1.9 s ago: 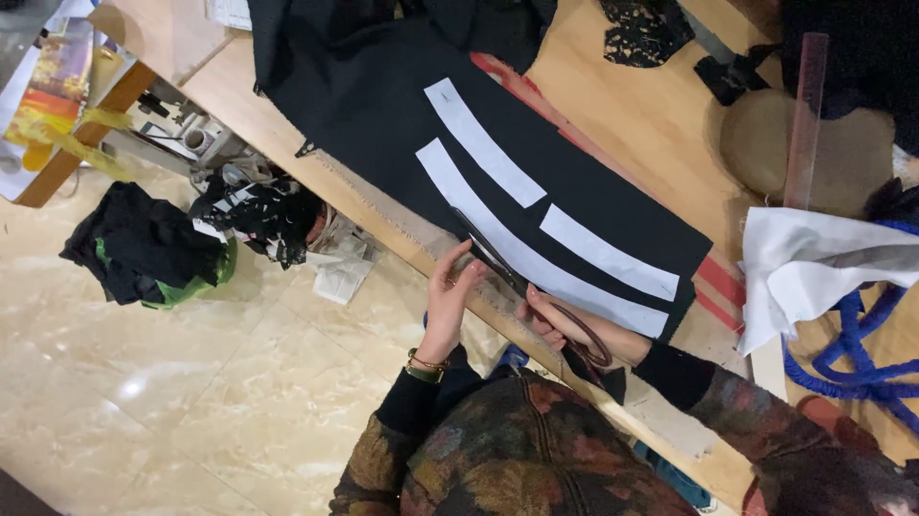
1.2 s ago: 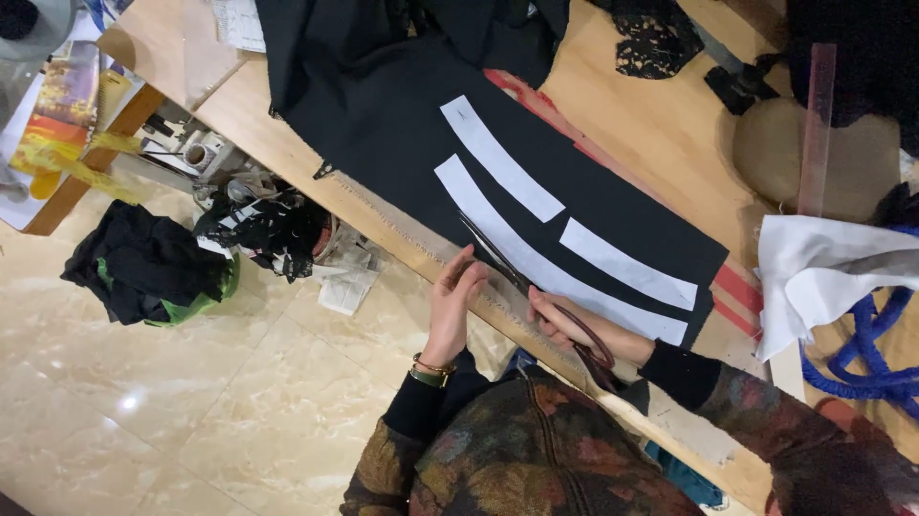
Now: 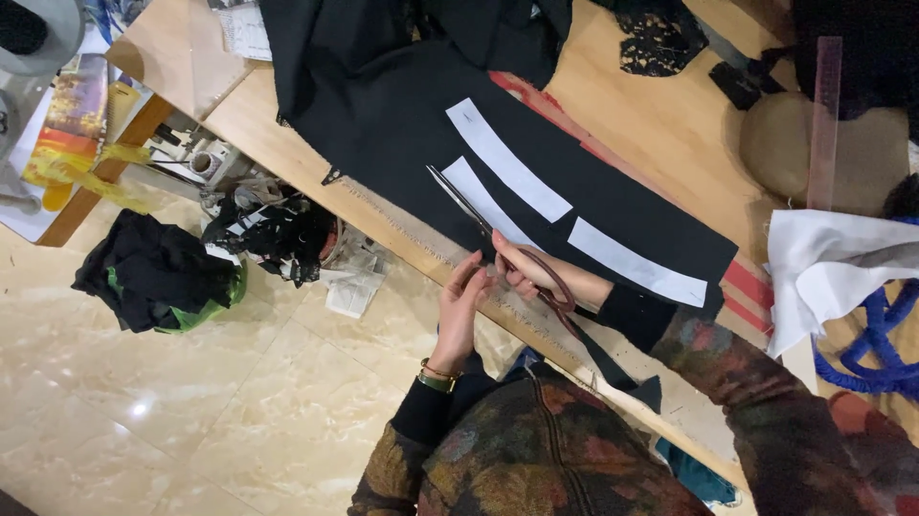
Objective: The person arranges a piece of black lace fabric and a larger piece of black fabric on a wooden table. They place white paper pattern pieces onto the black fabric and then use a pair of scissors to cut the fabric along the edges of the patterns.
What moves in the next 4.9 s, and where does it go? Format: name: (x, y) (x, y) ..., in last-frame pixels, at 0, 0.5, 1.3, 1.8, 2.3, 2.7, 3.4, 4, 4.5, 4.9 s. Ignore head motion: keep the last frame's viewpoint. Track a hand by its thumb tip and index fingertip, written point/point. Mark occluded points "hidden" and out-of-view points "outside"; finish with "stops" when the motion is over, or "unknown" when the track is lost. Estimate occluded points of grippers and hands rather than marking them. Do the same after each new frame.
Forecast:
large tailor's scissors: (498, 241) (635, 318) (872, 370) (884, 373) (879, 368) (853, 355) (871, 357) (837, 347) (838, 350) (814, 346)
left hand: (482, 271)/(479, 252) (507, 291)/(499, 270) (699, 375)/(714, 339) (700, 280)/(701, 270) (714, 273)/(711, 270) (725, 380)/(725, 347) (720, 381)/(723, 347) (724, 382)/(724, 348) (726, 382)/(721, 347) (719, 380)/(721, 347)
right hand: (492, 227)/(502, 264) (642, 330)/(630, 342) (915, 395)/(863, 370) (918, 395)/(854, 371) (916, 391)/(849, 370) (882, 375)/(824, 353) (906, 373)/(844, 358) (855, 362)/(813, 352) (867, 364)/(804, 351) (835, 364)/(783, 338)

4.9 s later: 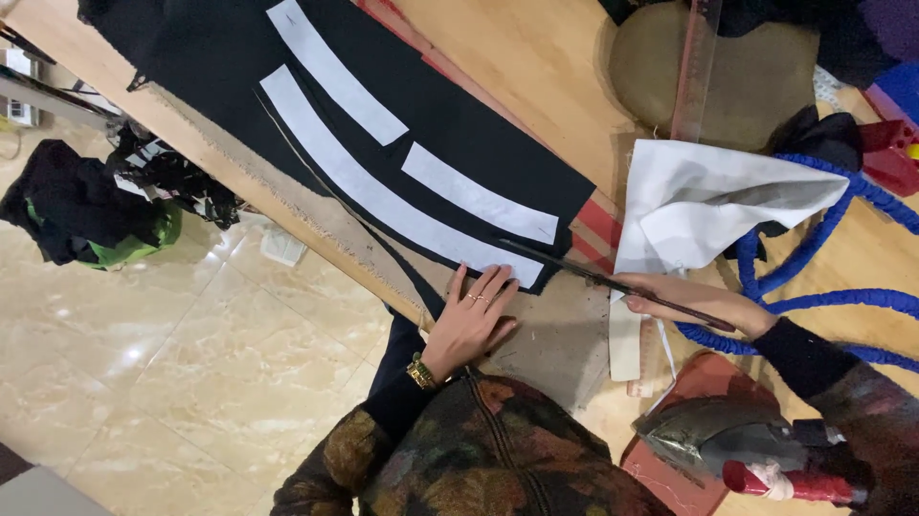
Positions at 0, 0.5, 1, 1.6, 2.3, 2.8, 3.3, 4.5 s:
large tailor's scissors: (615, 285) (611, 285) (589, 279) (576, 276) (546, 263) (522, 254) (490, 243) (384, 203)
left hand: (519, 319)/(520, 283) (518, 319)/(518, 283) (517, 321)/(517, 284) (514, 319)/(515, 283) (510, 320)/(513, 282) (507, 319)/(506, 281) (489, 317)/(494, 286) (311, 156)/(270, 112)
right hand: (620, 302)/(597, 278) (613, 290)/(600, 301) (594, 284)/(570, 269) (570, 280)/(567, 265) (542, 271)/(552, 256) (513, 263)/(523, 253) (478, 249)/(490, 251) (364, 200)/(389, 226)

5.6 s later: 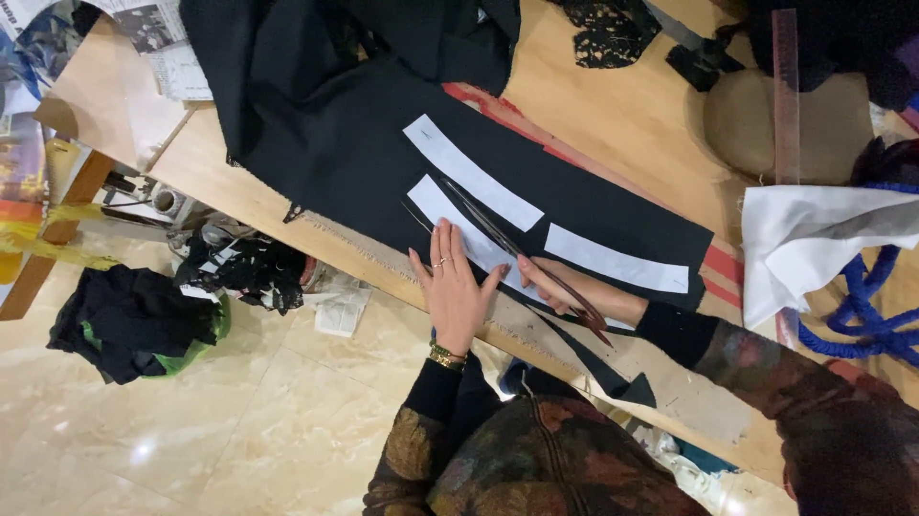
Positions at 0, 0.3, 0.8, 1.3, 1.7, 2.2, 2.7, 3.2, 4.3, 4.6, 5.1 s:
large tailor's scissors: (523, 258) (511, 251) (499, 240) (537, 262) (561, 362) (500, 449) (400, 421) (297, 320) (289, 271) (290, 255) (284, 255)
left hand: (507, 264)/(455, 227) (506, 263)/(454, 228) (505, 264)/(452, 229) (494, 269)/(456, 236) (450, 279)/(442, 256) (411, 273)/(397, 241) (392, 266)/(379, 240) (324, 192)/(327, 194) (312, 176)/(305, 178) (312, 172)/(306, 176) (312, 152)/(306, 155)
right hand: (517, 255)/(521, 285) (506, 243)/(511, 274) (492, 233)/(507, 264) (532, 268)/(539, 294) (569, 393)/(547, 383) (500, 471)/(478, 437) (401, 441)/(390, 395) (293, 333)/(298, 306) (290, 268)/(297, 259) (294, 251)/(282, 246) (295, 259)/(270, 249)

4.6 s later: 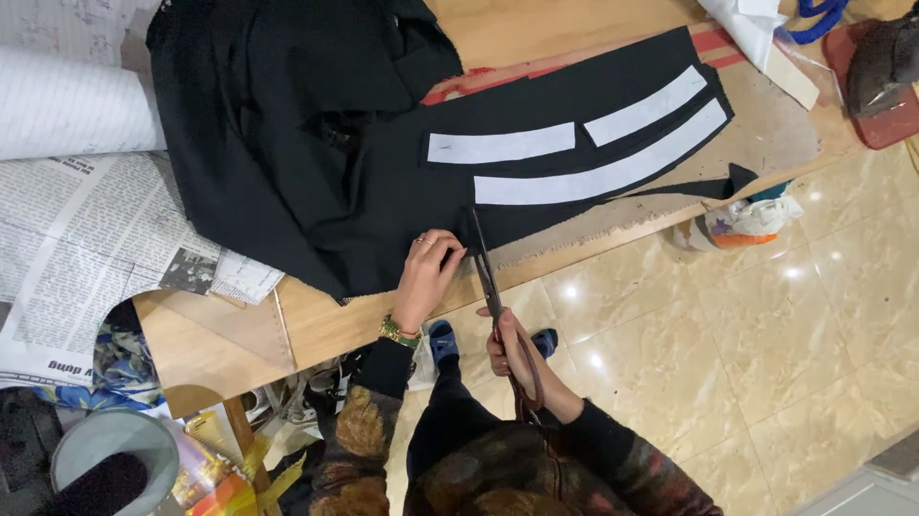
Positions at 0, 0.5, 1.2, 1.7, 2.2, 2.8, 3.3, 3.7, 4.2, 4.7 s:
large tailor's scissors: (498, 315) (495, 319) (475, 291) (475, 284) (476, 284) (473, 280) (473, 279) (476, 285) (574, 229) (624, 163)
left hand: (462, 247)/(459, 253) (444, 234)/(444, 240) (445, 236)/(445, 242) (445, 235)/(443, 241) (443, 235)/(442, 241) (442, 234)/(443, 240) (443, 234)/(444, 239) (448, 234)/(448, 237) (486, 205)/(467, 193) (496, 185)/(488, 184)
right hand: (507, 308)/(477, 318) (515, 312)/(473, 328) (482, 282)/(453, 301) (478, 273)/(454, 291) (484, 269)/(458, 290) (477, 270)/(457, 291) (480, 269)/(454, 293) (482, 285)/(456, 301) (588, 245)/(550, 246) (643, 173)/(614, 180)

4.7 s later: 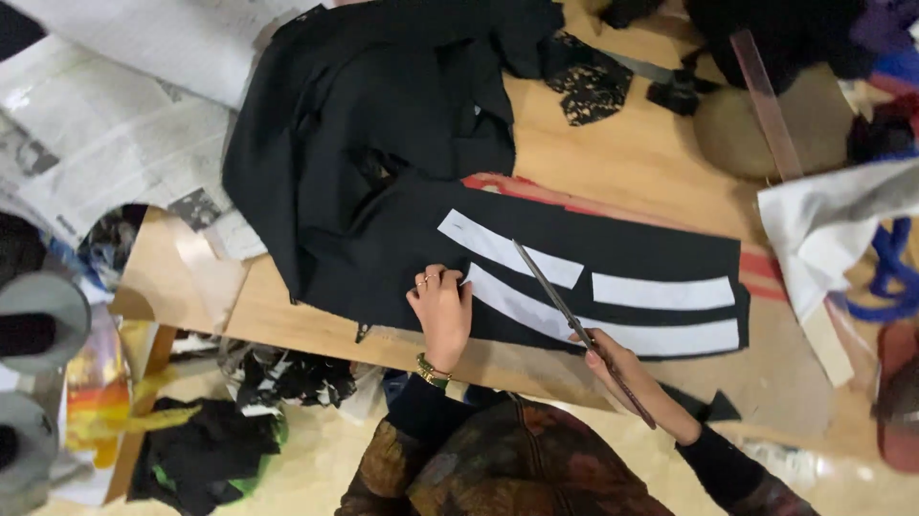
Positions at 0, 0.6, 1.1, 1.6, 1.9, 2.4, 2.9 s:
large tailor's scissors: (580, 333) (592, 286) (601, 302) (593, 301) (587, 293) (623, 293) (689, 320)
long curved white pattern strip with black fabric backing: (597, 335) (597, 335) (585, 334) (585, 333) (588, 333) (606, 333) (616, 340)
left hand: (465, 284)/(459, 279) (479, 293)/(477, 291) (469, 278)/(461, 276) (469, 275)/(463, 277) (474, 282)/(469, 290) (599, 360)/(587, 300) (576, 317)/(549, 311)
right hand: (587, 352)/(568, 342) (599, 281)/(584, 305) (605, 291)/(604, 326) (603, 295)/(602, 326) (601, 291)/(595, 316) (647, 284)/(626, 323) (720, 311)/(688, 358)

